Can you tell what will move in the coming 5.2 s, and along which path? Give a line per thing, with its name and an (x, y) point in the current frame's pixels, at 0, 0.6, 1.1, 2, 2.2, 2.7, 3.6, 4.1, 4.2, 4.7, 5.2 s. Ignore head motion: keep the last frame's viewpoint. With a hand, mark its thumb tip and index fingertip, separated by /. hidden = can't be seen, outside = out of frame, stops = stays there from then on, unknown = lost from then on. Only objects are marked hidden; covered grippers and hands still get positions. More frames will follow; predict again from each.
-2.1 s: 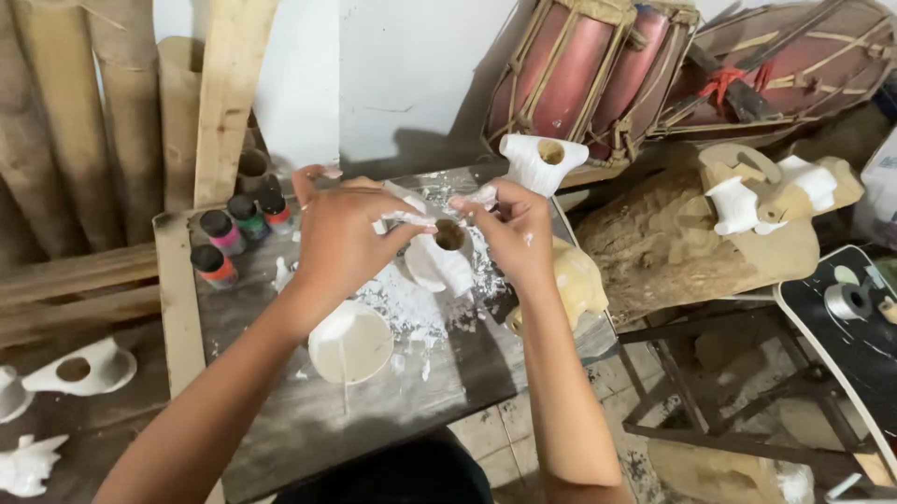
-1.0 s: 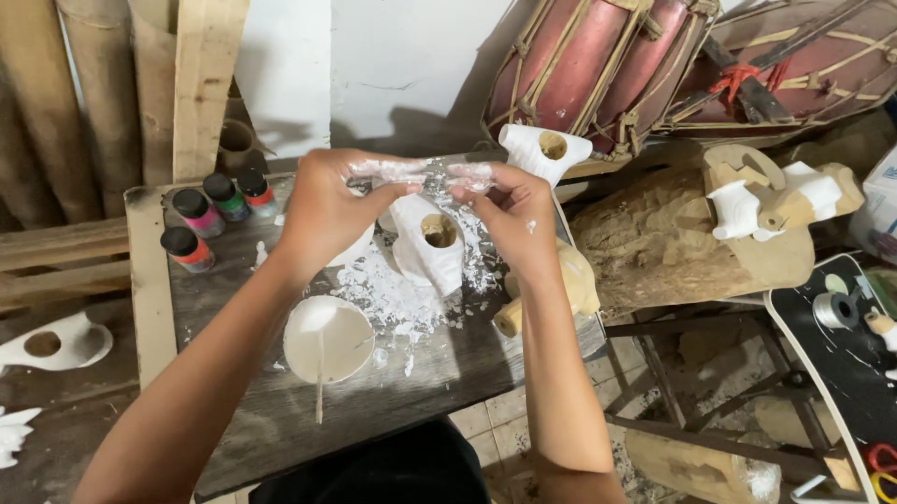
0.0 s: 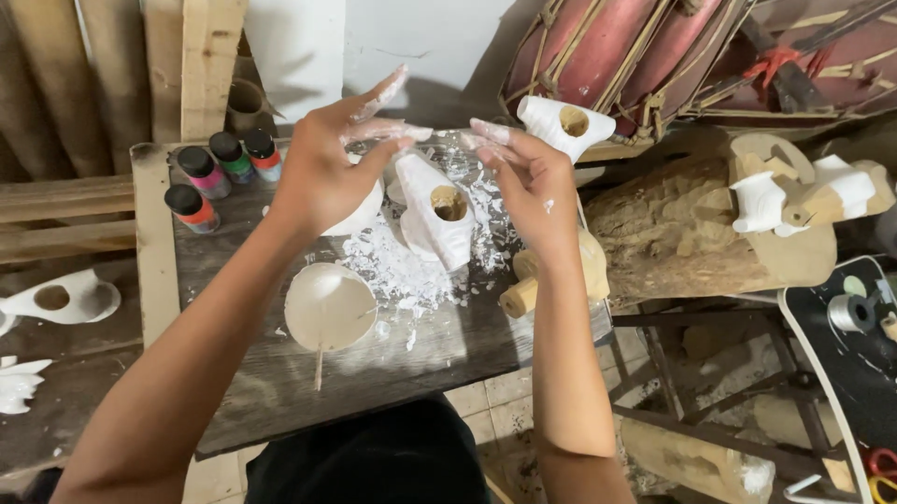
thin paste-covered applicator stick: hidden hidden hidden hidden hidden hidden hidden (342, 317) (331, 325) (373, 324) (397, 319)
left hand: (408, 141)/(400, 68) (396, 147)/(374, 38) (421, 162)/(389, 41) (427, 136)/(440, 84) (448, 154)/(450, 64) (432, 160)/(439, 96) (350, 217)/(361, 215) (326, 256)/(320, 256) (330, 258)/(320, 255) (309, 264)/(321, 253) (318, 269)/(320, 263)
right hand: (485, 151)/(475, 128) (465, 166)/(473, 143) (459, 157)/(483, 163) (464, 138)/(475, 111) (469, 156)/(492, 126) (481, 174)/(463, 173) (356, 326)/(361, 307) (353, 317)/(352, 315) (339, 325)/(339, 317) (419, 325)/(411, 325) (473, 315)/(462, 312)

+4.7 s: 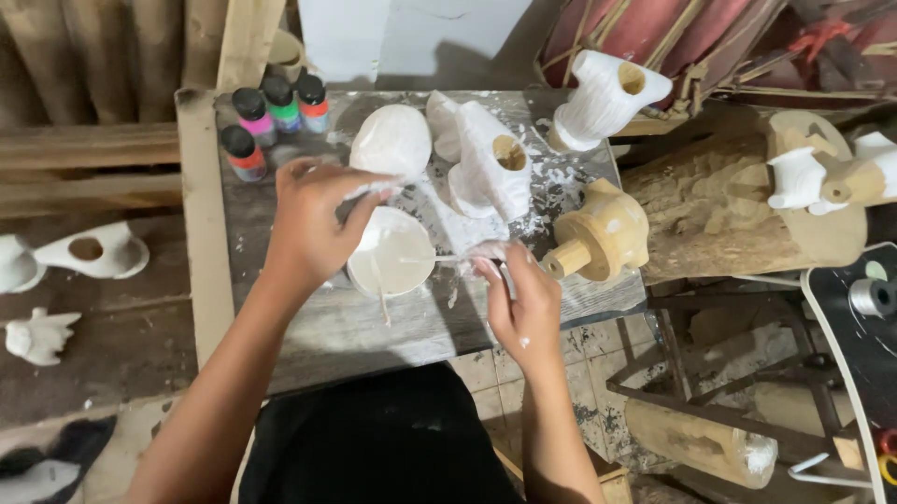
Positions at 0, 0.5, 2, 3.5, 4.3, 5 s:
thin paste-covered applicator stick: (446, 259) (471, 255) (514, 235) (497, 253) (529, 255) (534, 249)
left hand: (382, 197)/(396, 185) (393, 201)/(396, 195) (392, 190)/(403, 179) (397, 186)/(410, 177) (438, 170)/(458, 160) (505, 174)/(505, 166)
right hand: (488, 264)/(480, 265) (544, 256)/(533, 253) (548, 287)/(532, 281) (523, 281)/(507, 279) (557, 292)/(544, 281) (556, 271)/(549, 262)

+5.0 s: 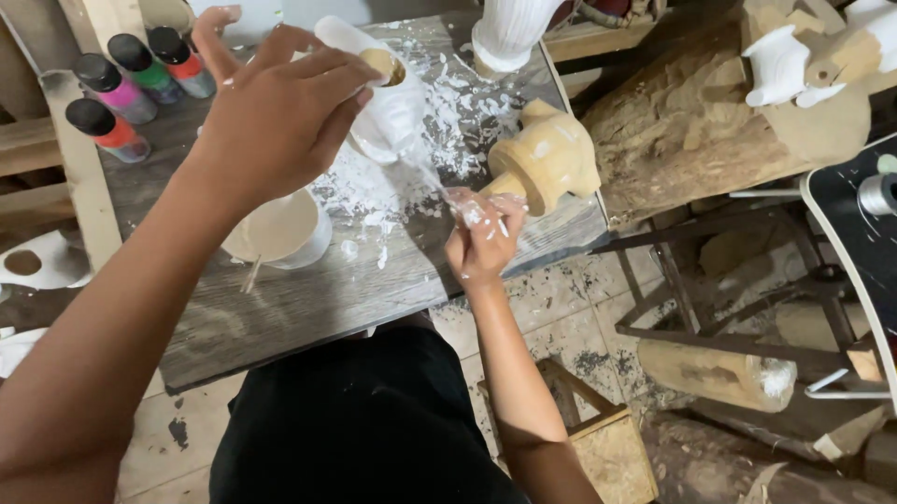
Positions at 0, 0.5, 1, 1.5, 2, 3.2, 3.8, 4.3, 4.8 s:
thin paste-covered applicator stick: (439, 188) (474, 154) (493, 126) (473, 154) (502, 123) (462, 69) (479, 74) (489, 110) (490, 88)
left hand: (356, 97)/(362, 88) (384, 98)/(369, 130) (434, 61)/(388, 120) (447, 43)/(385, 124) (453, 33)/(376, 124) (320, 8)/(291, 114) (353, 20)/(366, 49) (364, 41)/(350, 73) (361, 28)/(354, 72)
right hand: (469, 209)/(457, 199) (514, 187)/(497, 175) (535, 145)/(524, 136) (500, 169)/(491, 161) (563, 134)/(546, 127) (533, 56)/(509, 67) (549, 47)/(536, 53) (570, 79)/(557, 94) (562, 64)/(553, 67)

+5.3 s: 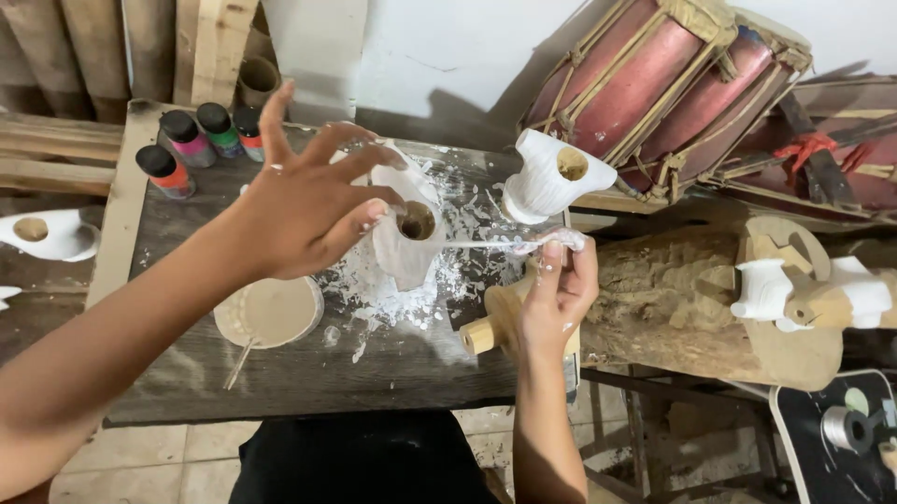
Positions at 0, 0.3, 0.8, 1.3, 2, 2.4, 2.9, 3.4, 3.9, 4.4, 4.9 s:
thin paste-covered applicator stick: (484, 244) (480, 236) (471, 228) (464, 210) (455, 201) (463, 240) (449, 201) (459, 275) (319, 268) hidden hidden
left hand: (379, 206)/(404, 208) (302, 214)/(360, 202) (251, 238)/(330, 222) (240, 223)/(332, 221) (201, 196)/(308, 209) (278, 220)/(328, 206) (270, 219)/(325, 208) (257, 213)/(322, 205) (267, 229)/(259, 222) (254, 246)/(225, 243) (249, 283)/(241, 249)
right hand: (557, 245)/(545, 247) (547, 229)/(535, 230) (529, 220)/(518, 221) (517, 200)/(508, 205) (502, 185)/(497, 189) (508, 222)/(502, 224) (492, 187)/(489, 195) (509, 266)/(503, 263) (330, 317)/(308, 261) (450, 215)/(426, 223) (459, 213)/(416, 220)

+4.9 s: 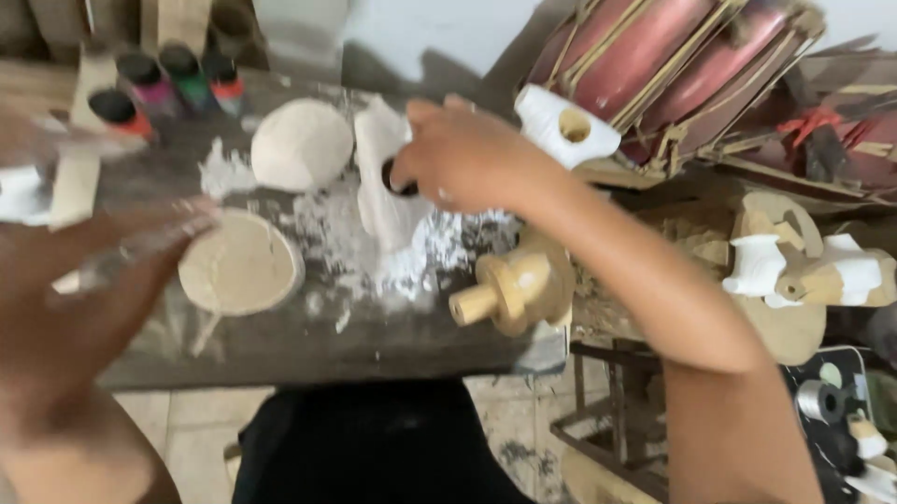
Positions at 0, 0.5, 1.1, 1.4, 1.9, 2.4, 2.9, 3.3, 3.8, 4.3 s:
white-coated wooden puppet torso: (388, 182) (391, 188) (402, 186) (440, 182) (466, 138) (463, 139) (457, 145) (459, 144) (466, 132) (466, 132)
white-coated wooden puppet torso: (565, 132) (565, 132) (565, 132) (565, 132) (565, 132) (565, 132) (565, 132) (565, 132) (565, 132) (548, 145)
left hand: (204, 242)/(194, 204) (254, 269)/(258, 270) (271, 276)/(275, 272) (271, 291)/(278, 285) (480, 282)/(429, 195) (463, 260)/(414, 185) (459, 257)/(420, 187) (459, 251)/(422, 183) (457, 249)/(427, 179) (452, 248)/(421, 182)
right hand: (446, 175)/(400, 182) (439, 170)/(422, 199) (451, 188)/(457, 199) (479, 161)/(514, 176) (487, 111)/(505, 111) (466, 114)/(500, 114) (464, 111)/(496, 131) (505, 116)/(486, 128) (617, 136)/(598, 126) (582, 133)/(565, 136)

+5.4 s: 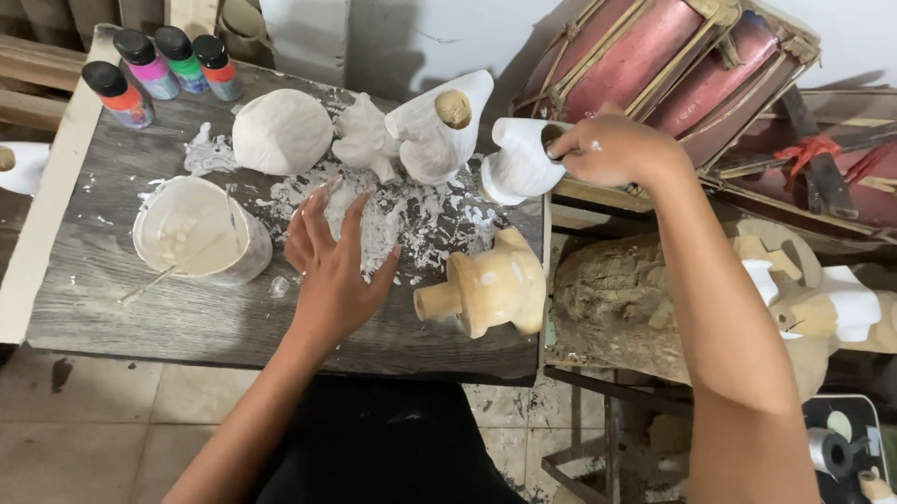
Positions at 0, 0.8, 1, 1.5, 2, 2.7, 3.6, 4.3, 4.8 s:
white-coated wooden puppet torso: (530, 158) (484, 198) (432, 212) (399, 214) (394, 209) (398, 215) (320, 188) (291, 183) (308, 192)
left hand: (395, 252)/(366, 196) (347, 264)/(339, 215) (314, 271)/(316, 218) (293, 261)/(313, 213) (274, 241)/(305, 194) (303, 253)/(319, 213) (208, 262)/(273, 219) (271, 264)/(282, 236) (265, 268)/(289, 240)
right hand: (564, 160)/(553, 162) (543, 206)/(521, 202) (483, 217)/(468, 212) (448, 216)/(445, 228) (410, 215)/(427, 242) (451, 230)/(452, 239) (378, 213)/(369, 204) (323, 184)/(318, 192) (323, 179)/(337, 187)

